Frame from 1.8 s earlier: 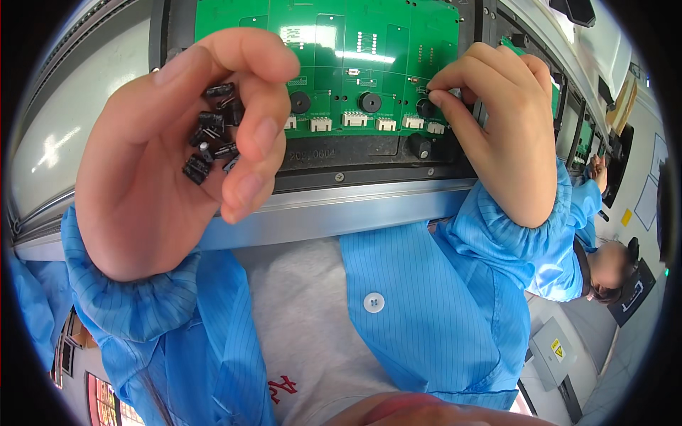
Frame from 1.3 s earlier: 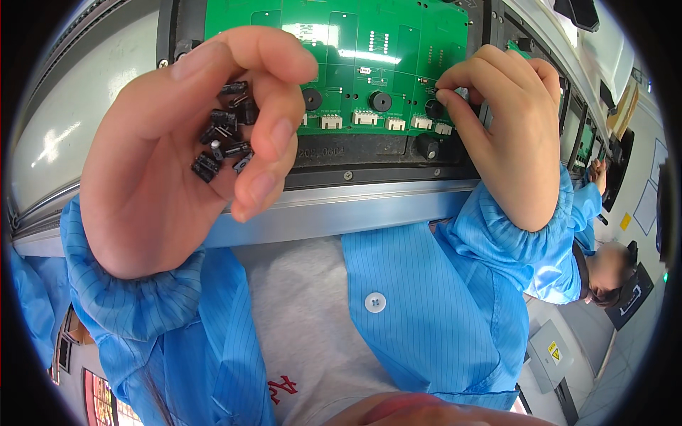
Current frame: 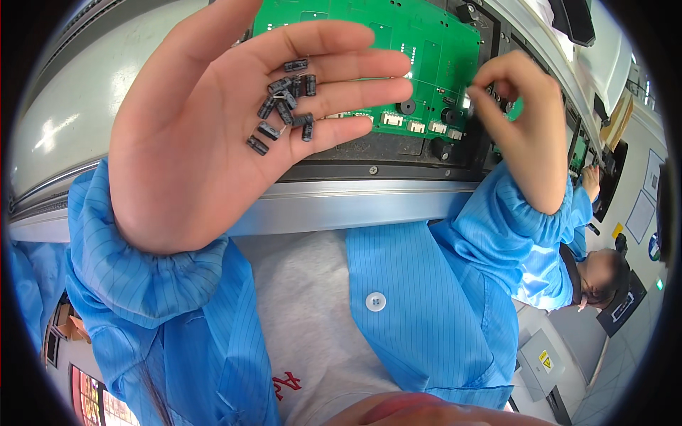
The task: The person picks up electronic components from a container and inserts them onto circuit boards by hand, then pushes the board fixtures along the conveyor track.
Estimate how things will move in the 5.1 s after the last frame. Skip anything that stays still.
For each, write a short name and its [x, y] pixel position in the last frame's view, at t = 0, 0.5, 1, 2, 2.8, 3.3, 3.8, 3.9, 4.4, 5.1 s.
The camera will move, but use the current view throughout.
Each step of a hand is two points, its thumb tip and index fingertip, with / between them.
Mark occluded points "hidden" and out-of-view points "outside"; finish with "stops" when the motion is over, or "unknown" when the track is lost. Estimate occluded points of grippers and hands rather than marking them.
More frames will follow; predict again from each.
handful of black capacitors: [283, 103] [297, 126] [302, 133] [301, 112] [270, 123] [261, 118] [260, 115] [268, 110] [276, 132] [278, 110]
small black capacitor: hidden [313, 129] [369, 114] [379, 131] [424, 88] [422, 90] [424, 90] [428, 89] [425, 91] hidden
left hand: outside/[373, 36] outside/[407, 65] [312, 42]/[383, 82] [360, 131]/[360, 126] [293, 63]/[353, 66] [279, 51]/[318, 57] [279, 51]/[315, 54] [292, 46]/[323, 52] [295, 64]/[336, 62] [341, 103]/[346, 94]
right hand: [476, 91]/[481, 82] [329, 156]/[335, 119] [384, 126]/[377, 102] [389, 142]/[393, 117] [440, 99]/[438, 89] [439, 100]/[437, 95] [443, 101]/[442, 95] [446, 101]/[445, 95] [447, 101]/[442, 99] [370, 123]/[374, 97]

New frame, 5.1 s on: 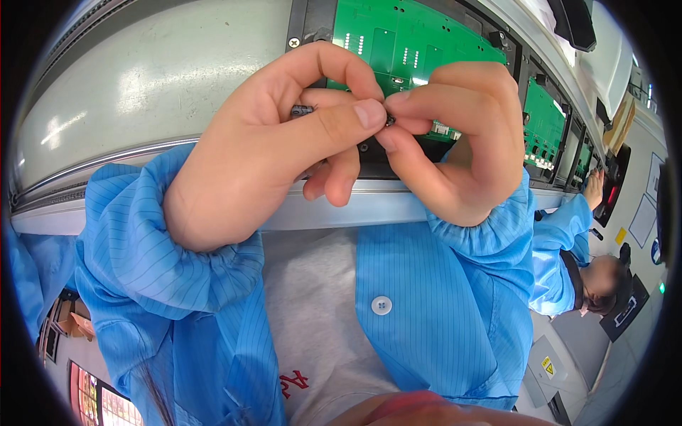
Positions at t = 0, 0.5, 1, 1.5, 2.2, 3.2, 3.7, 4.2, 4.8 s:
handful of black capacitors: [304, 112] [291, 112] [292, 121] [300, 122] [311, 124] [293, 133] hidden hidden [248, 43]
small black capacitor: [388, 118] [387, 124] [377, 131] [424, 99] [427, 94] [425, 94] [410, 88] [403, 96] [415, 90]
left hand: [367, 108]/[370, 100] [351, 118]/[358, 111] [356, 129]/[357, 125] [342, 94]/[366, 99] [334, 68]/[380, 69] [316, 68]/[369, 83] [341, 110]/[374, 94] [327, 110]/[374, 92] [373, 86]/[401, 60]
right hand: [392, 129]/[399, 104] [386, 131]/[392, 107] [381, 139]/[385, 117] [420, 119]/[429, 102] [443, 101]/[440, 98] [442, 94]/[442, 85] [428, 88]/[427, 81] [409, 88]/[410, 78] [420, 94]/[425, 75]

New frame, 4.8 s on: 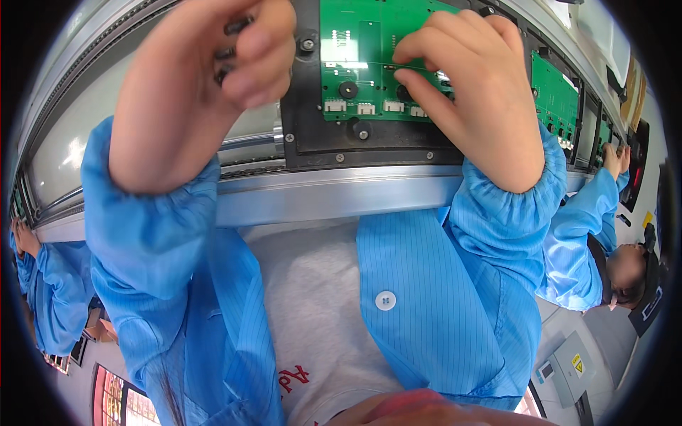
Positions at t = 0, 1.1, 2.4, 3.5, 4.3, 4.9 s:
handful of black capacitors: [229, 51] hidden [297, 71] hidden hidden hidden
small black capacitor: hidden [399, 56] [390, 66] [393, 61] [385, 65] [384, 82]
left hand: [348, 72]/[377, 45] [361, 37]/[408, 60] [313, 1]/[370, 31] [331, 83]/[357, 70] [334, 89]/[366, 72] [329, 75]/[355, 68]
right hand: [405, 76]/[402, 54] [404, 71]/[396, 50] [412, 69]/[406, 63] [418, 60]/[413, 55] [398, 66]/[395, 62] [393, 80]/[391, 77]

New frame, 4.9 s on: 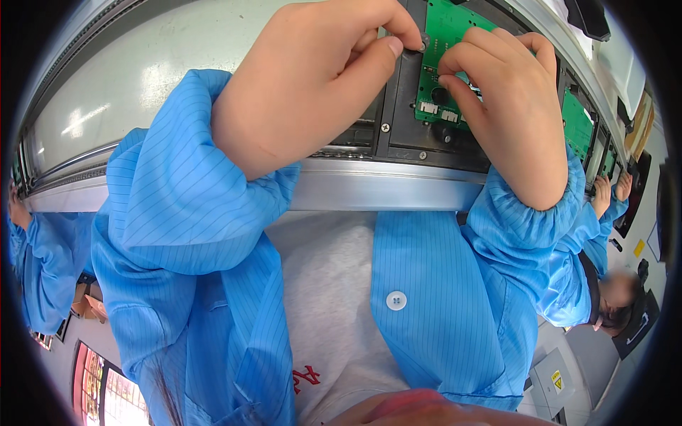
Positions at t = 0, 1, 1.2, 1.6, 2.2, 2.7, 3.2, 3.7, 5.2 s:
small black capacitor: [439, 77] [468, 70] [504, 73] stops
left hand: [389, 55]/[415, 54] outside outside outside outside outside outside outside outside
right hand: [445, 76]/[447, 72] [480, 72]/[481, 69] [521, 89]/[523, 84] [524, 125]/[531, 119] [526, 154]/[513, 147] [564, 163]/[545, 140] [550, 189]/[551, 159] [448, 102]/[464, 89] [495, 98]/[519, 85]

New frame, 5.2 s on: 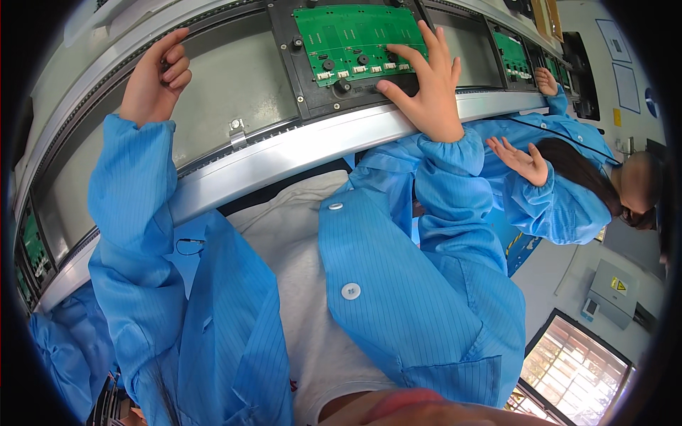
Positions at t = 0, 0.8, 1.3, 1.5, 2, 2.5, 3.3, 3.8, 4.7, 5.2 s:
black fixture with green circuit board: [362, 44] [362, 44] [362, 44] [362, 44] [362, 44] [362, 44] [416, 31] [467, 44] [476, 40] [476, 40]
right hand: [376, 82]/[393, 48] [356, 88]/[372, 49] [331, 98]/[345, 50] [336, 95]/[353, 49] [364, 89]/[387, 56] [403, 76]/[429, 53] [363, 80]/[375, 54] [442, 72]/[460, 58] [211, 93]/[193, 72] [206, 82]/[189, 60]

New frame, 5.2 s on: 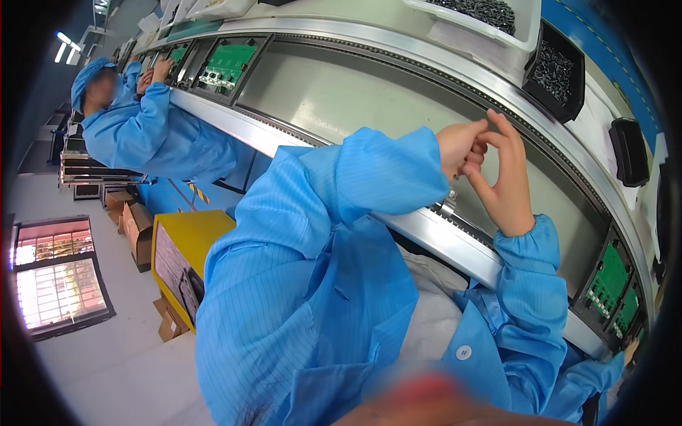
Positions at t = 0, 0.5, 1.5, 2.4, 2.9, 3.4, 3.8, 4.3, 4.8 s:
black fixture with green circuit board: [227, 65] [227, 65] [227, 65] [233, 63] [273, 78] [303, 85] [304, 101] [329, 85] [336, 98]
small black capacitor: hidden [387, 133] [374, 123] hidden hidden hidden hidden hidden hidden
left hand: [481, 124]/[489, 142] [319, 56]/[329, 62] [372, 129]/[357, 130] [235, 84]/[236, 83] [293, 108]/[294, 106] [363, 130]/[359, 130] [345, 152]/[343, 151] [370, 144]/[368, 143] [402, 170]/[400, 166]
right hand: [473, 163]/[479, 139] [475, 170]/[471, 159] [455, 196]/[455, 182] unknown

